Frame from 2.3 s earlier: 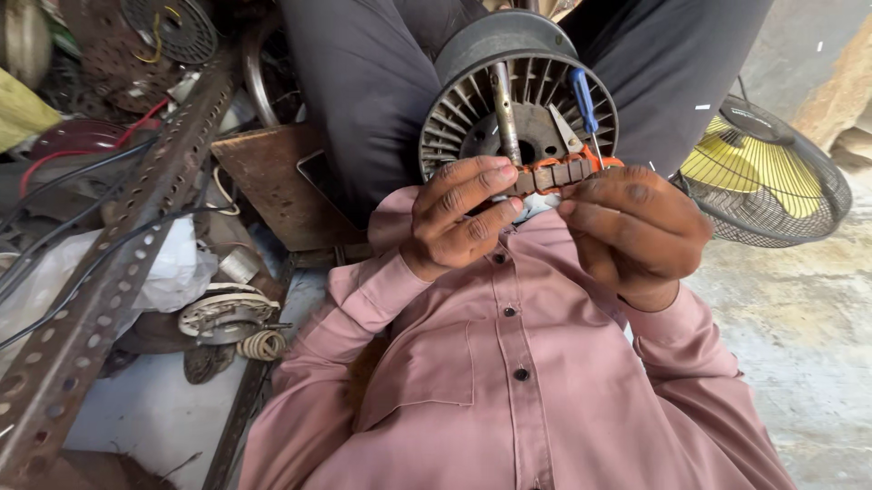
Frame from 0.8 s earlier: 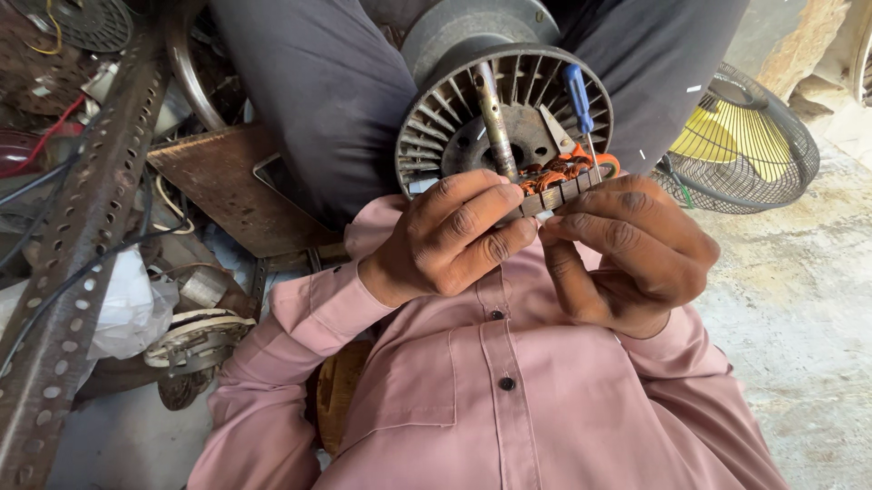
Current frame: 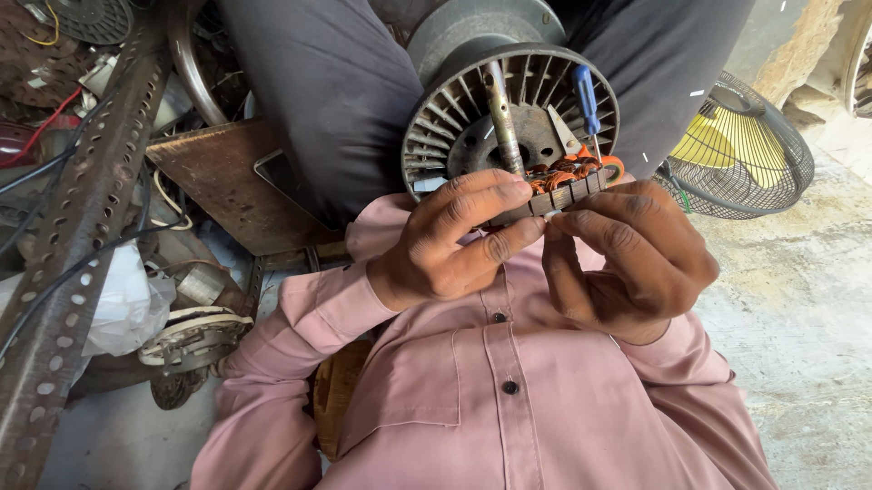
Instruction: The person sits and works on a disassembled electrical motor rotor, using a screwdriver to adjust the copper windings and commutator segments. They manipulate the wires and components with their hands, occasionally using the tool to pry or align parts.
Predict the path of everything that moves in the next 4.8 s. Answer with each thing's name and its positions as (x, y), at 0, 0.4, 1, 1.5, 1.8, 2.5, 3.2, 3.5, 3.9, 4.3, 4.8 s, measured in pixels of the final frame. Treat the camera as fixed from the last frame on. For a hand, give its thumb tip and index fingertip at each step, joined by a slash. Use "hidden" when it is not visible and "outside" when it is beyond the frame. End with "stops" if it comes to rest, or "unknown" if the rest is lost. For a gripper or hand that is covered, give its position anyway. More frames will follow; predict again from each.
copper-wound motor rotor with steel shaft: (529, 192) (521, 193) (517, 199) (513, 201) (508, 203) (511, 202) (504, 207) (496, 195) (490, 170) (514, 181) (532, 190)
small white insulation paper strip: (548, 218) (549, 216) (541, 219) (536, 222) (528, 224) (526, 224) (518, 230) (509, 230) (509, 193) hidden hidden
left hand: (519, 224)/(537, 209) (533, 214)/(520, 145) (524, 212)/(527, 130) (519, 218)/(517, 141) (504, 224)/(506, 138) (508, 221)/(526, 165) (514, 239)/(474, 150) (507, 226)/(458, 174) (495, 192)/(464, 154) (440, 202)/(428, 170) (433, 199)/(424, 190)
right hand: (560, 221)/(570, 214) (561, 214)/(556, 216) (563, 222)/(548, 214) (566, 227)/(544, 217) (562, 235)/(536, 220) (536, 219)/(533, 222) (541, 244)/(551, 206) (539, 253)/(549, 226) (535, 235)/(553, 211) (596, 246)/(632, 157) (640, 272)/(655, 249)

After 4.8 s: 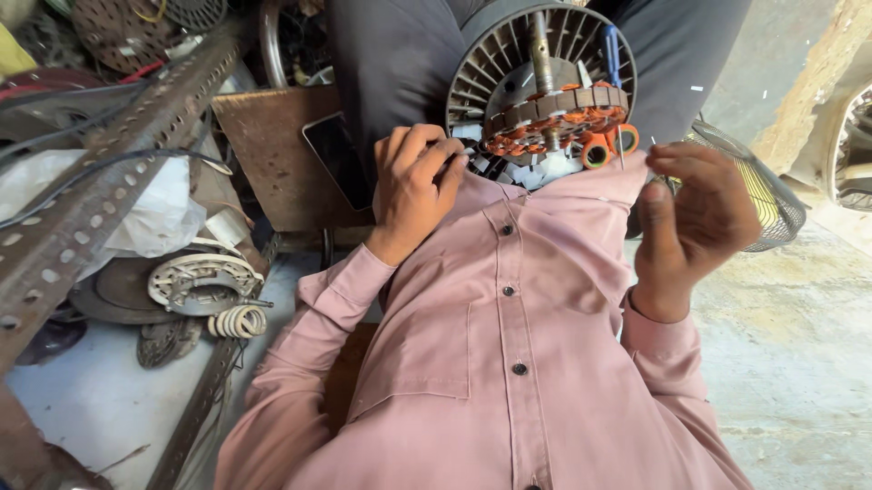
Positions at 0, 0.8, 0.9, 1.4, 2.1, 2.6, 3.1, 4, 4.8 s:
small white insulation paper strip: hidden (479, 157) (510, 187) (539, 205) (555, 216) (551, 211) (561, 216) (562, 200) (577, 110)
left hand: (464, 161)/(458, 149) (482, 164)/(478, 163) (499, 181)/(495, 180) (538, 204)/(530, 206) (556, 219)/(550, 220) (544, 207)/(544, 201) (564, 218)/(556, 215) (562, 204)/(557, 200) (534, 132)/(535, 121)
right hand: (652, 179)/(663, 164) (551, 200)/(556, 187) (530, 203)/(533, 185) (553, 204)/(547, 199) (568, 215)/(561, 206) (549, 210)/(556, 202) (567, 220)/(570, 208) (556, 209)/(563, 190) (582, 115)/(594, 108)

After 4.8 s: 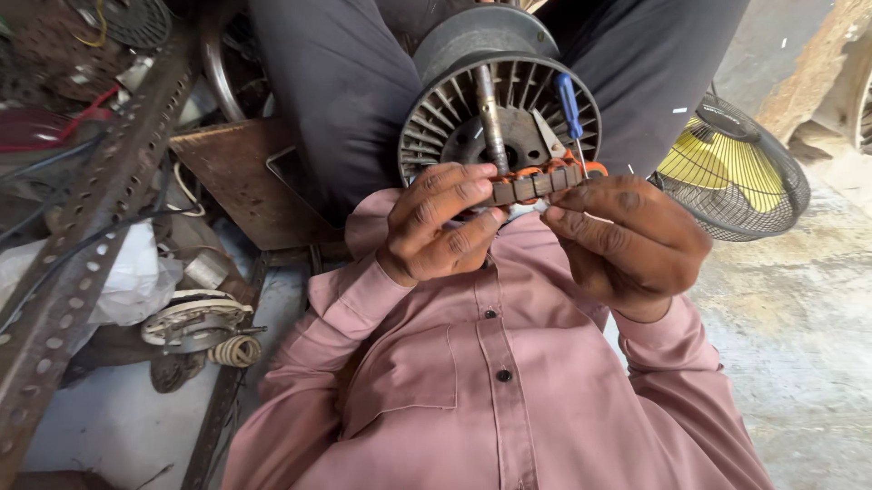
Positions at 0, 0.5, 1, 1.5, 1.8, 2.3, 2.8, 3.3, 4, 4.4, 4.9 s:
copper-wound motor rotor with steel shaft: (518, 184) (510, 183) (509, 183) (502, 175) (500, 177) (501, 179) (499, 184) (494, 184) (490, 188) stops
small white insulation paper strip: (541, 206) (545, 202) (535, 204) (579, 209) (542, 203) (531, 205) (528, 204) (518, 201) (511, 204) (502, 209) (505, 217)
left hand: (500, 208)/(498, 211) (509, 219)/(507, 209) (516, 218)/(513, 208) (544, 209)/(517, 143) (531, 194)/(515, 141) (524, 199)/(515, 148) (503, 204)/(500, 179) (508, 203)/(498, 182) (504, 209)/(494, 185) (484, 210)/(485, 193) (488, 223)/(487, 175)
right hand: (548, 208)/(558, 210) (552, 197)/(556, 201) (553, 209)/(550, 206) (585, 200)/(596, 210) (558, 200)/(560, 204) (546, 198)/(545, 204) (541, 202)/(539, 202) (526, 203)/(529, 194) (519, 206)/(515, 198) (512, 212)/(515, 205) (515, 219)/(539, 198)

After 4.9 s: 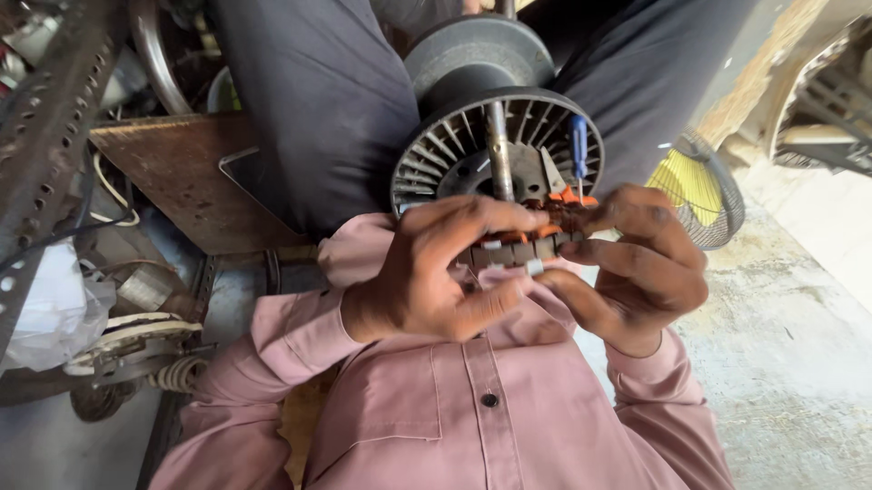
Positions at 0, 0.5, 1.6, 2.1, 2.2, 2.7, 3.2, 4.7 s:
copper-wound motor rotor with steel shaft: (515, 237) (503, 205) (480, 240) (532, 201) stops
small white insulation paper strip: hidden hidden hidden hidden hidden (492, 268) (516, 298) (527, 316)
left hand: (517, 274)/(522, 224) (520, 255)/(477, 249) (394, 228)/(379, 211) (426, 207)/(420, 201) (432, 211)/(424, 205) (489, 278)/(489, 267) (515, 327)/(510, 319) (526, 318)/(517, 304)
right hand: (541, 265)/(569, 247) (549, 280)/(563, 255) (490, 259)/(522, 226) (604, 236)/(614, 232) (596, 239)/(606, 238) (499, 269)/(502, 259) (532, 287)/(526, 273) (537, 318)/(545, 319)

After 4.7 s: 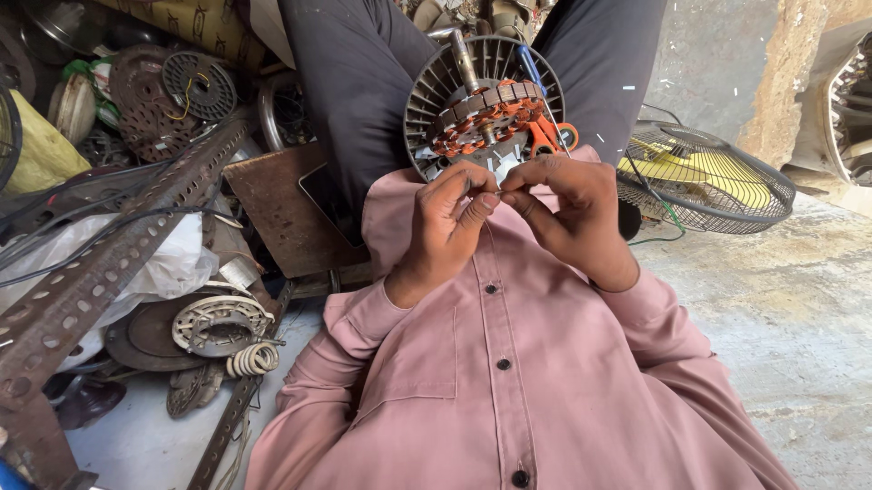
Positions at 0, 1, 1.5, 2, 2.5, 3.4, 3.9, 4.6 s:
small white insulation paper strip: (499, 193) (503, 187) (516, 149) (508, 117) (513, 124) (522, 137) (510, 112) (510, 112)
left hand: (497, 193)/(491, 191) (500, 183)/(498, 183) (478, 146)/(469, 137) (484, 143)/(483, 128) (483, 151)/(482, 137) (480, 137)/(469, 87) (479, 121)/(473, 86) (474, 126)/(470, 120)
right hand: (508, 195)/(510, 186) (512, 188)/(511, 180) (524, 147)/(530, 143) (518, 116)/(517, 112) (535, 112)/(532, 111) (535, 130)/(539, 129) (520, 110)/(524, 107) (513, 105)/(524, 107)

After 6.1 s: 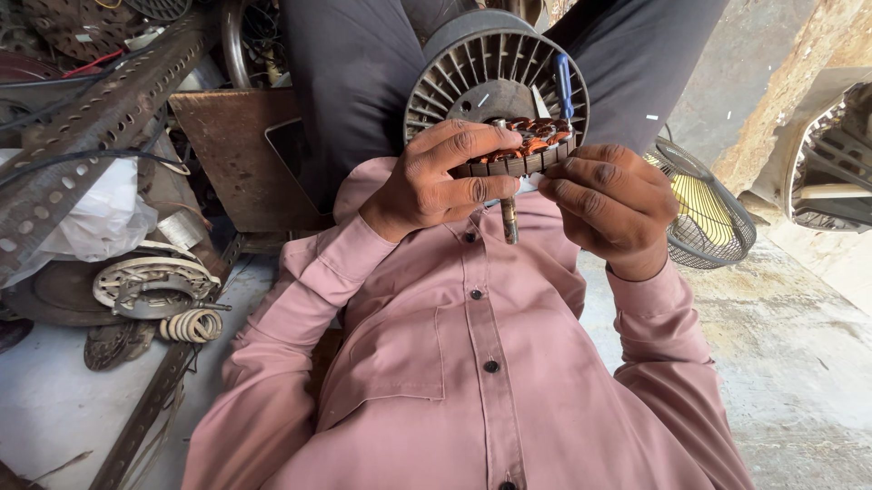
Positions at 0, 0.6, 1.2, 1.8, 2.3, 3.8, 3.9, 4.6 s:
copper-wound motor rotor with steel shaft: (503, 150) (504, 147) (503, 150) (504, 151) (507, 150) (499, 152) (500, 157) (539, 178)
left hand: (507, 191)/(521, 184) (508, 181)/(521, 174) (510, 186)/(519, 184) (507, 180)/(517, 175) (509, 177)/(523, 174) (513, 202)/(504, 172) (519, 207)/(509, 183) (526, 200)/(516, 134)
right hand: (544, 171)/(552, 176) (541, 175)/(543, 172) (541, 180)/(547, 182) (536, 176)/(542, 175) (535, 167)/(542, 172) (538, 211)/(564, 202) (537, 212)/(564, 203) (563, 227)/(571, 142)

